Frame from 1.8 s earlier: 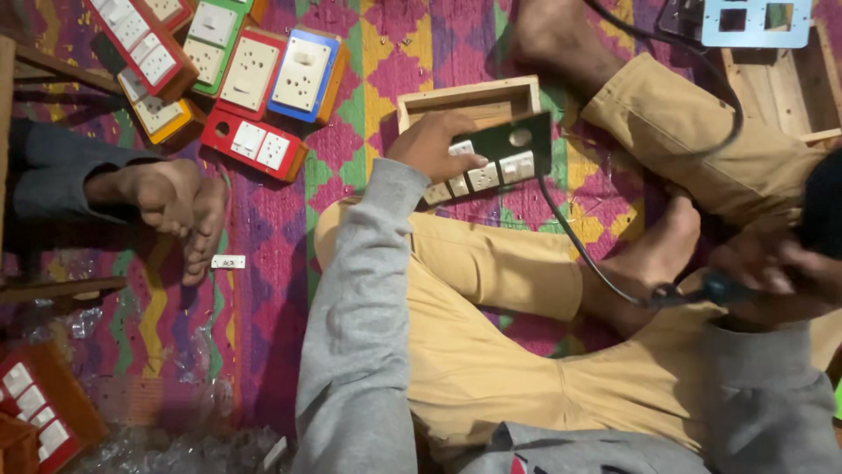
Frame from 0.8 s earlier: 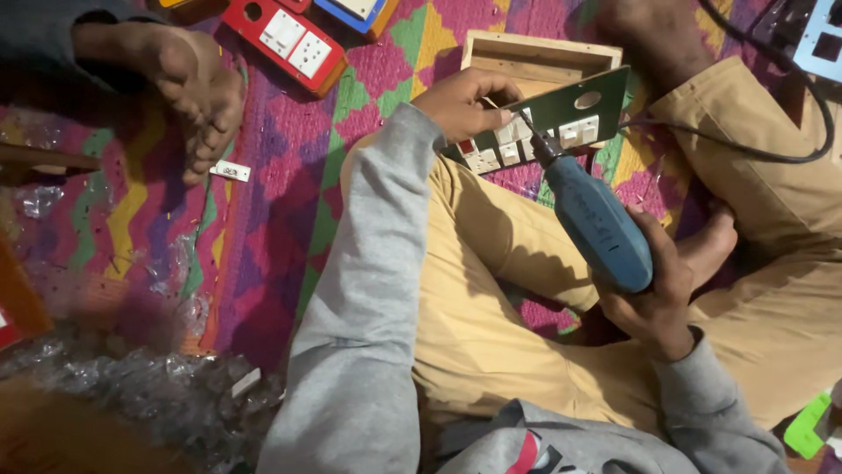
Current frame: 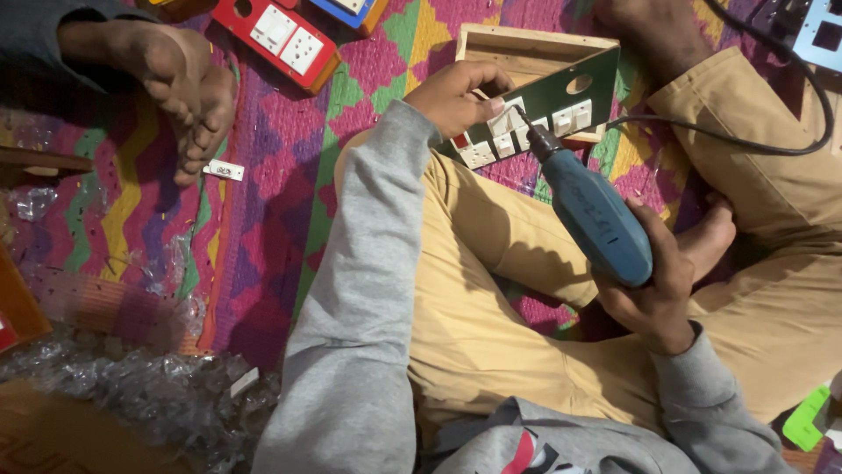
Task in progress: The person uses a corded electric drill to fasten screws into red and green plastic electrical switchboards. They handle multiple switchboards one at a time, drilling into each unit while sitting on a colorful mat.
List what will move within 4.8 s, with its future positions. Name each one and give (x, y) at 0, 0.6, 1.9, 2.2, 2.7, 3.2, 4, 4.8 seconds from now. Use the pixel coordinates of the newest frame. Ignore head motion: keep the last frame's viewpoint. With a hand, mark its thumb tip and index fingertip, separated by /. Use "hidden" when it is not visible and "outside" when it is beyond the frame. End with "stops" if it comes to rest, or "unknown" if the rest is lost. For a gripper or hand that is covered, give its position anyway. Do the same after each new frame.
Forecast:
blue corded electric drill: (593, 215) (586, 217) (572, 219) (573, 221) (568, 223) (588, 212) outside (837, 211)
green switchboard plate with white switches: (537, 111) (536, 110) (536, 108) (536, 108) (534, 110) (532, 109) (535, 195) (530, 224)
open wooden box: (534, 68) (534, 68) (534, 68) (534, 68) (534, 68) (534, 68) (519, 78) (465, 25)
left hand: (505, 105)/(511, 95) (505, 105)/(513, 96) (515, 86)/(520, 93) (521, 72)/(513, 113) (525, 63)/(495, 112) (512, 66)/(514, 107) (515, 130)/(518, 116) (491, 212)/(506, 190)
right hand: (599, 259)/(637, 202) (594, 256)/(627, 202) (584, 275)/(609, 197) (584, 278)/(607, 194) (580, 278)/(603, 194) (587, 268)/(611, 194) (800, 271)/(797, 230) (781, 274)/(782, 229)

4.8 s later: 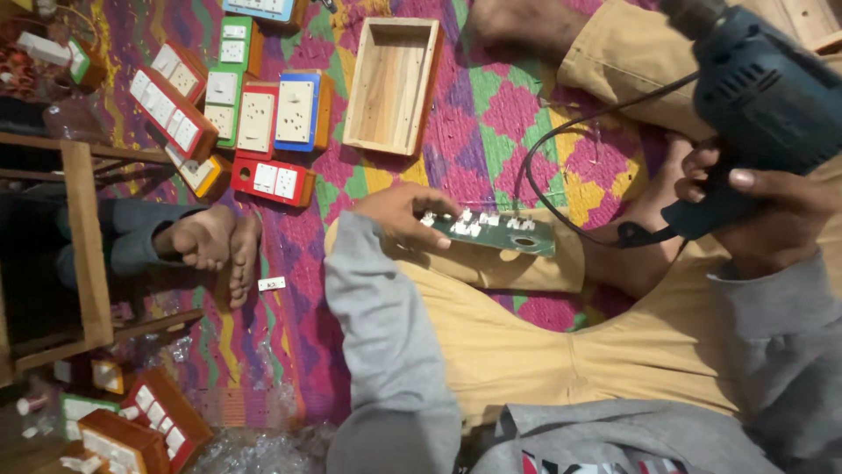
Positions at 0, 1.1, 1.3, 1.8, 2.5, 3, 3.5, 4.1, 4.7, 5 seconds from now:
blue corded electric drill: (766, 95) (559, 183) (550, 180) (550, 181) (527, 206) (535, 194) (549, 191) (538, 195) stops
green switchboard plate with white switches: (492, 232) (474, 134) (474, 133) (473, 132) (472, 133) (472, 134) stops
left hand: (445, 239)/(458, 213) (440, 150)/(443, 134) (443, 148)/(446, 134) (442, 147)/(442, 135) (440, 149)/(443, 135) (441, 153)/(443, 132) (444, 148)/(446, 137) (446, 144)/(454, 140) (443, 138)/(459, 137) (441, 139)/(460, 137)
right hand: (741, 182)/(729, 135) (581, 232)/(568, 162) (582, 227)/(561, 156) (571, 230)/(559, 162) (577, 238)/(531, 176) (573, 226)/(541, 164) (581, 219)/(559, 164) (571, 227)/(547, 168) stops

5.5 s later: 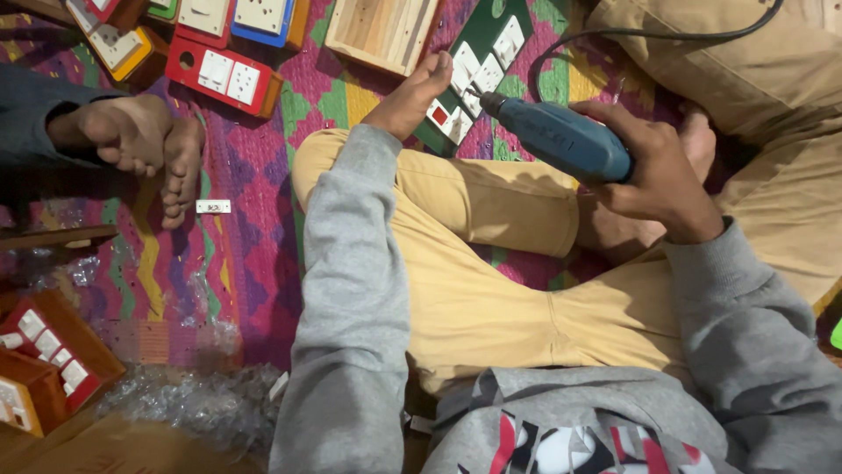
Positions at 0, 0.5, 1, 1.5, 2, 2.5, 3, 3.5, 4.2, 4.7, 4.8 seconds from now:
blue corded electric drill: (563, 140) (569, 138) (572, 136) (576, 131) (572, 133) (546, 163) (537, 162) stops
left hand: (447, 61)/(465, 62) (454, 63)/(455, 64) (452, 57)/(454, 63) (450, 56)/(456, 63) (444, 52)/(446, 55) (434, 104)/(429, 88) (435, 111)/(424, 74) (433, 109)/(413, 88) (437, 113)/(432, 74) (435, 113)/(439, 68) (434, 115)/(439, 72)
right hand: (582, 184)/(574, 108) (589, 181)/(576, 107) (593, 182)/(576, 105) (591, 171)/(579, 102) (594, 174)/(576, 102) (580, 192)/(558, 128) (572, 190)/(549, 131) (562, 188)/(550, 126) (569, 189)/(555, 126) (563, 190)/(549, 129) (562, 189)/(548, 130)

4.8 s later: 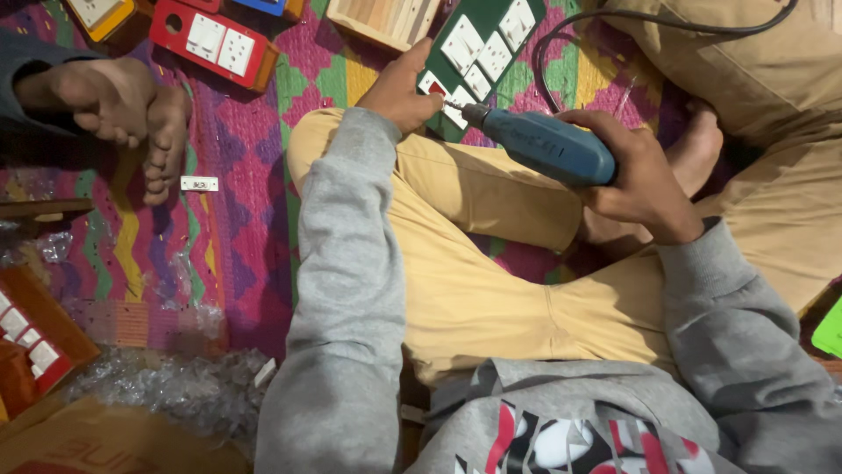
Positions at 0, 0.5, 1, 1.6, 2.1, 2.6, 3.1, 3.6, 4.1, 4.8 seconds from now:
blue corded electric drill: (547, 146) (549, 148) (544, 148) (566, 130) (565, 123) (567, 121) (561, 125) (547, 131) (577, 119) (550, 144)
green switchboard plate with white switches: (479, 58) (481, 59) (479, 51) (486, 41) (496, 35) (501, 34) (508, 40) (500, 40) (499, 35) (492, 40)
left hand: (438, 98)/(446, 54) (442, 102)/(428, 36) (444, 101)/(435, 46) (453, 86)/(437, 59) (463, 80)/(439, 50) (466, 81)/(444, 49) (467, 80)/(451, 45) (460, 86)/(435, 57) (458, 70)/(428, 53) (465, 68)/(459, 41)
right hand: (568, 181)/(559, 119) (582, 182)/(559, 110) (574, 188)/(556, 121) (578, 177)/(587, 101) (574, 168)/(586, 96) (575, 169)/(586, 96) (576, 169)/(579, 99) (560, 169)/(562, 101) (597, 165)/(601, 97) (591, 180)/(573, 116)

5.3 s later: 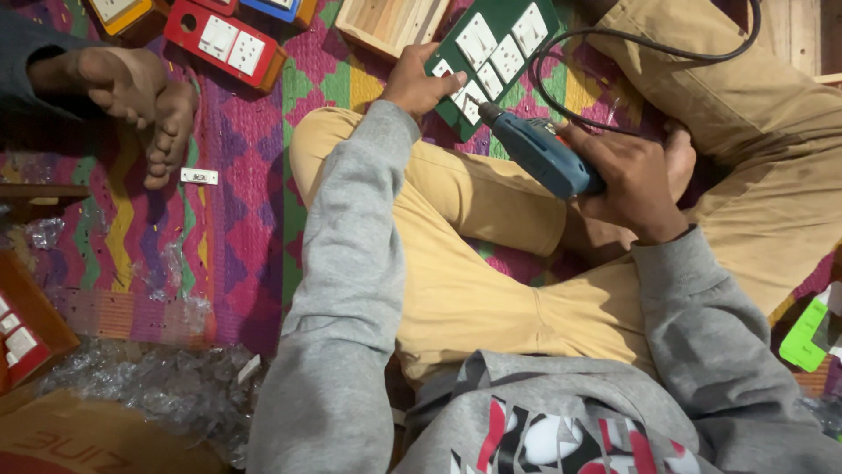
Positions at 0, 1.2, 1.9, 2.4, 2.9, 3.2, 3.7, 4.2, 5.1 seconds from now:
blue corded electric drill: (541, 153) (567, 149) (554, 152) (556, 150) (558, 146) (592, 134) (603, 134) (638, 70) (614, 90)
green switchboard plate with white switches: (491, 57) (505, 62) (510, 62) (505, 68) (488, 82) (475, 89) (473, 59) (465, 31) (471, 20)
left hand: (465, 79)/(463, 58) (469, 52)/(486, 77) (470, 46)/(486, 74) (475, 53)/(485, 75) (481, 79)/(474, 64) (462, 107)/(453, 67) (410, 38)/(430, 32) (468, 64)/(455, 38) (453, 42)/(453, 35)
right hand: (575, 186)/(562, 124) (594, 179)/(589, 123) (583, 194)/(575, 122) (567, 195)/(579, 117) (574, 191)/(585, 121) (611, 177)/(618, 119) (626, 184)/(627, 120) (626, 129)/(642, 85) (615, 145)/(651, 106)

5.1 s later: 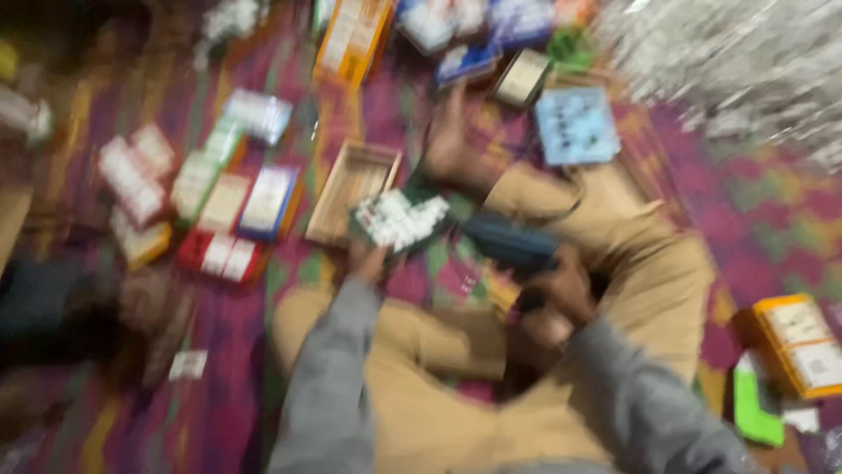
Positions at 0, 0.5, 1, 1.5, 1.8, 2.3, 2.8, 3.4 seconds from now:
blue corded electric drill: (510, 245) (486, 260) (473, 263) (467, 264) (462, 268) (440, 253) (416, 250) (455, 241)
left hand: (391, 234)/(391, 230) (372, 228)/(395, 241) (378, 234)/(391, 242) (384, 241)/(391, 241) (384, 240)/(392, 241) (385, 242)/(392, 243) (386, 240)/(392, 243) (386, 235)/(393, 239)
right hand: (526, 282)/(541, 251) (505, 295)/(497, 259) (492, 296)/(482, 256) (484, 294)/(475, 257) (479, 297)/(470, 259) (462, 279)/(455, 248) (447, 259)/(433, 236) (485, 258)/(456, 230)

